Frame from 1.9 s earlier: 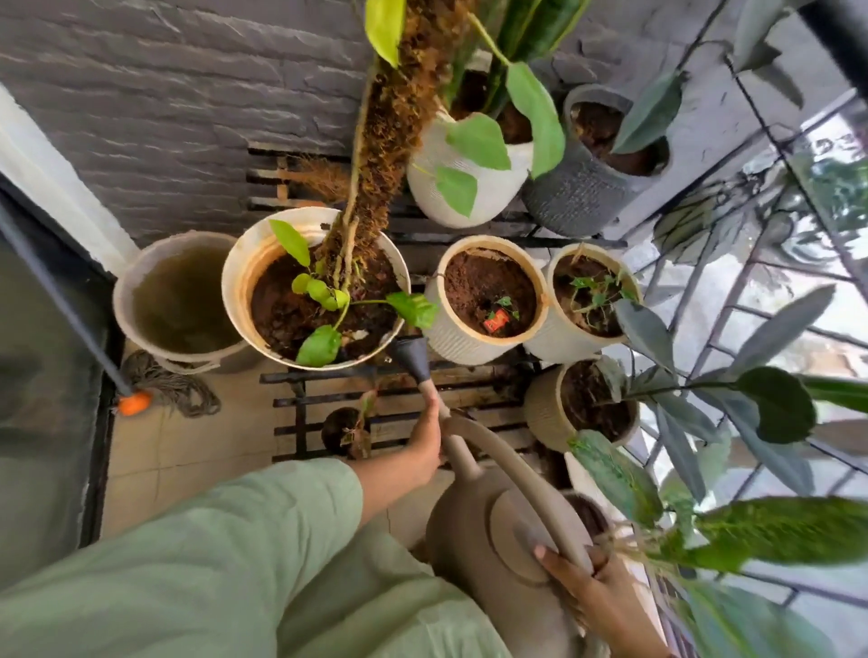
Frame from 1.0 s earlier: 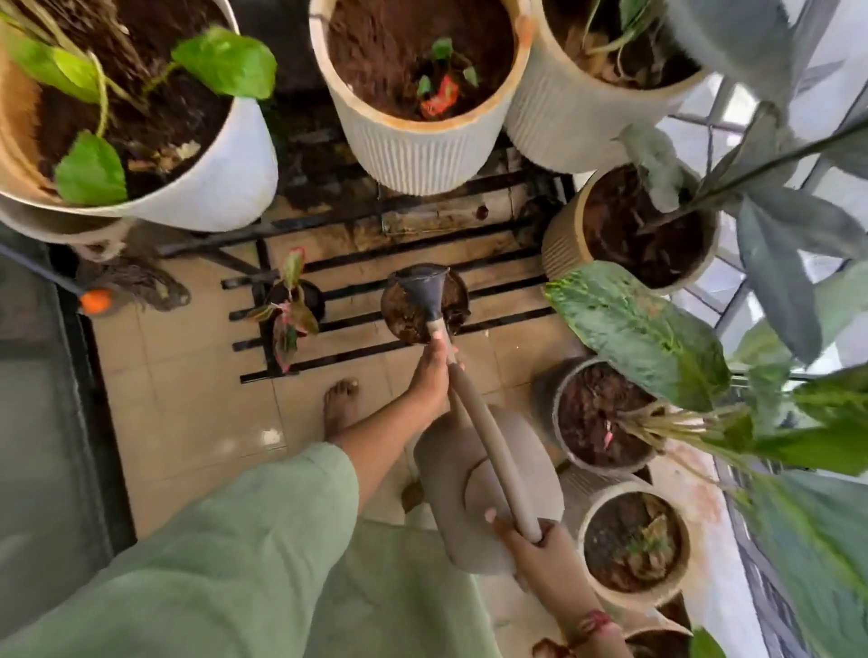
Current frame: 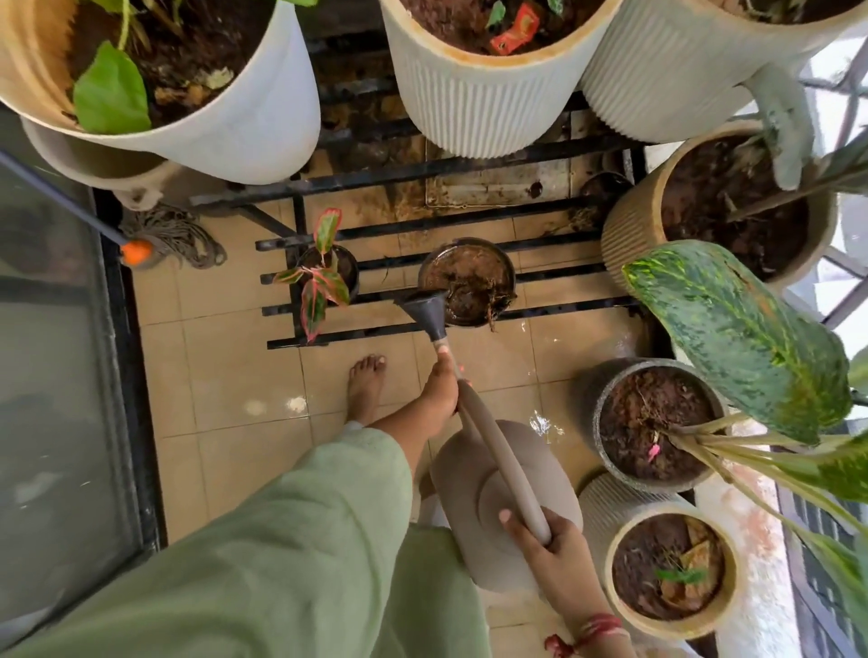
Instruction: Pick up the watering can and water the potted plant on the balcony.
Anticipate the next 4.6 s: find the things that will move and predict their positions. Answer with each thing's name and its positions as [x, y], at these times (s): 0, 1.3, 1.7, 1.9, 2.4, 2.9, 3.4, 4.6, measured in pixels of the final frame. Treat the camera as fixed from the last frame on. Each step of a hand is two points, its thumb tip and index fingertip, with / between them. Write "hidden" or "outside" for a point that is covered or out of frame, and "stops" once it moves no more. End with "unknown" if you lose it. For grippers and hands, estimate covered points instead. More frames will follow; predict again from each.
grey-brown watering can: [502, 491] [503, 467] [459, 452] [434, 441] [383, 391] [368, 404] [383, 441] [386, 441]
left hand: [442, 344]/[460, 362] [466, 287]/[481, 325] [310, 264]/[255, 236] [328, 280]/[296, 240] [317, 324]/[322, 303] [319, 344]/[316, 309] [257, 304]/[276, 285] [292, 323]/[300, 299]
right hand: [500, 514]/[512, 538] [506, 490]/[540, 533] [469, 490]/[496, 528] [417, 483]/[457, 520] [368, 431]/[404, 455] [353, 413]/[374, 444] [364, 449]/[380, 478] [382, 443]/[403, 470]

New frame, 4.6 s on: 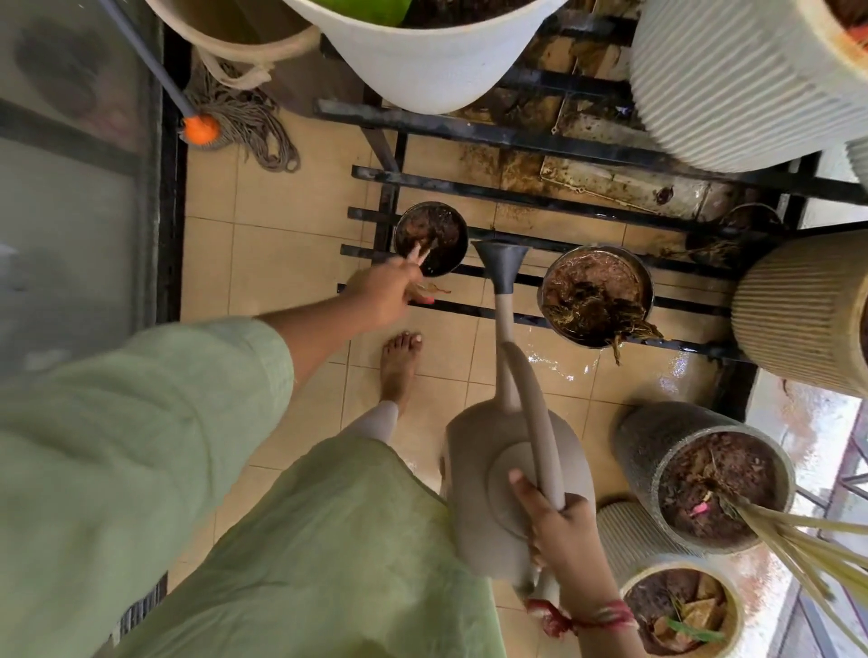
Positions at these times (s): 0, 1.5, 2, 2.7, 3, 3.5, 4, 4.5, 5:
grey-brown watering can: [517, 478] [531, 482] [490, 617] outside outside outside outside outside outside
left hand: [401, 289]/[415, 263] [512, 376]/[539, 356] [553, 569]/[543, 542] outside outside outside outside outside outside
right hand: [507, 476]/[539, 523] [525, 574]/[539, 602] outside outside outside outside outside outside outside

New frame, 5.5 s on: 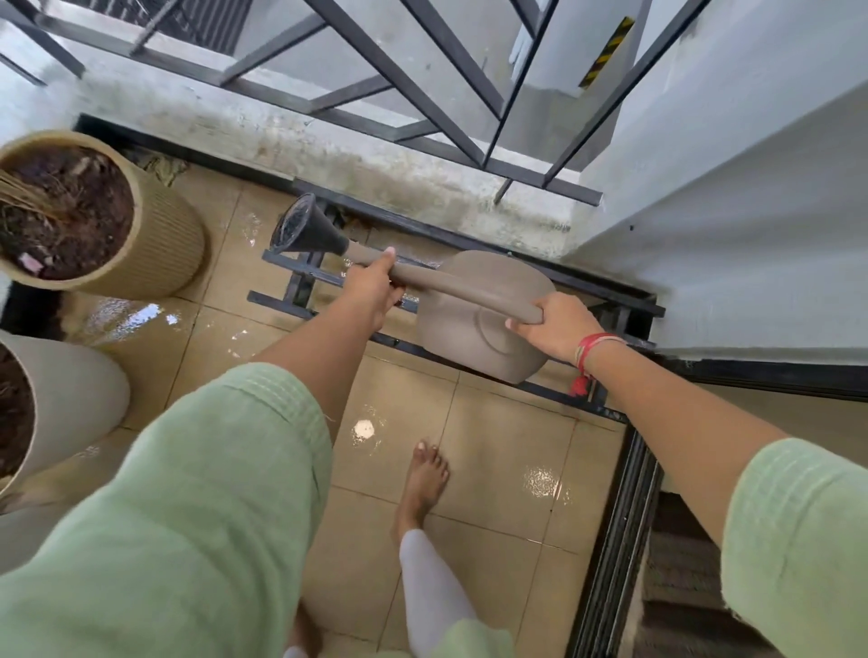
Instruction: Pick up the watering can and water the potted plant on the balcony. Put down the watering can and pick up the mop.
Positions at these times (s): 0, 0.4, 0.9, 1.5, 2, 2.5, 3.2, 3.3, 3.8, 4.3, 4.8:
left hand: [394, 253]/[381, 263] [380, 264]/[379, 279] [347, 358]/[356, 364] outside unknown
right hand: [507, 320]/[521, 330] [506, 309]/[511, 313] [404, 421]/[402, 387] outside unknown

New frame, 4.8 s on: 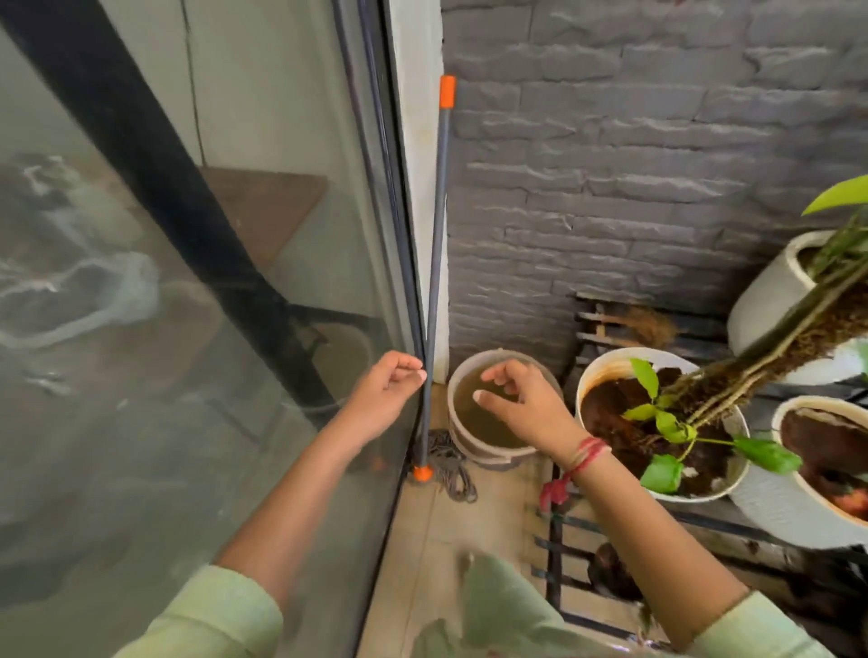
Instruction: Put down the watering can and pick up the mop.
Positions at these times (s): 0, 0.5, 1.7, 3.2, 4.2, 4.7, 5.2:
string mop with grey and orange handle: [435, 292] [435, 292] [434, 284] [419, 339] [365, 434] [338, 501] outside
left hand: [423, 372]/[425, 369] [414, 252]/[400, 243] [413, 234]/[398, 234] [439, 197]/[415, 228] [329, 355]/[338, 370] [264, 485]/[281, 504] unknown
right hand: [475, 394]/[481, 381] [442, 241]/[454, 233] [431, 166]/[437, 170] [401, 340]/[407, 326] [371, 455]/[377, 451] [351, 525]/[348, 518] outside

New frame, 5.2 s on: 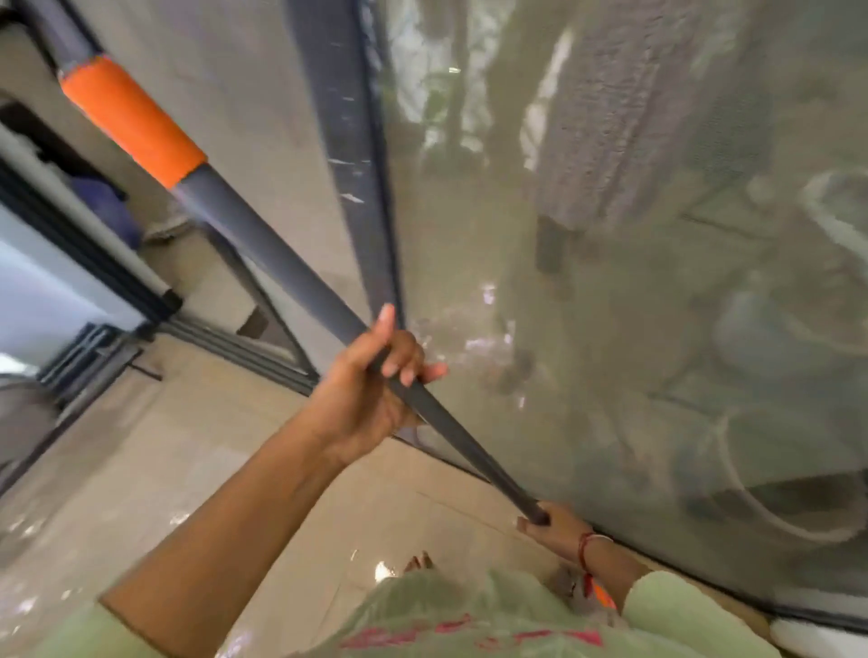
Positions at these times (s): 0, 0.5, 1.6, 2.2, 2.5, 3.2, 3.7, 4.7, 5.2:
string mop with grey and orange handle: [454, 434] [288, 475] outside outside outside outside outside outside outside
left hand: [396, 316]/[386, 376] [40, 356]/[84, 456] unknown
right hand: [513, 524]/[529, 533] [388, 523]/[414, 512] outside outside outside outside outside outside outside

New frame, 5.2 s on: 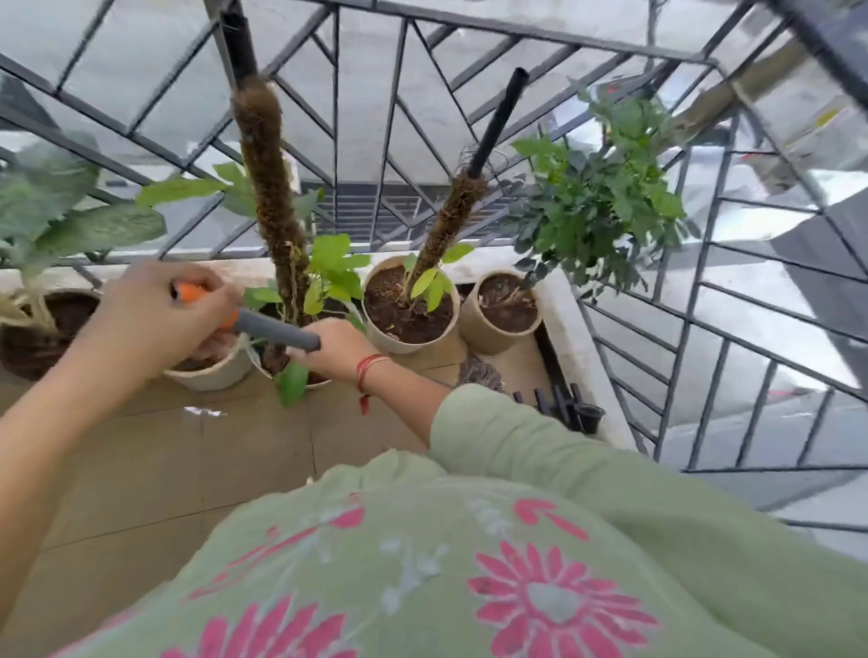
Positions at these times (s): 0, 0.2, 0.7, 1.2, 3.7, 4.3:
string mop with grey and orange handle: [312, 342] [360, 308] [472, 360] [253, 404] [217, 320] [448, 272]
left hand: [245, 285]/[240, 298] [302, 246]/[308, 265] [432, 337]/[434, 348] [84, 419]/[118, 404] [77, 194]/[95, 214] [428, 199]/[420, 216]
right hand: [293, 353]/[304, 361] [349, 316]/[354, 327] [458, 370]/[457, 373] [260, 403]/[269, 400] [230, 331]/[231, 339] [437, 294]/[434, 293]

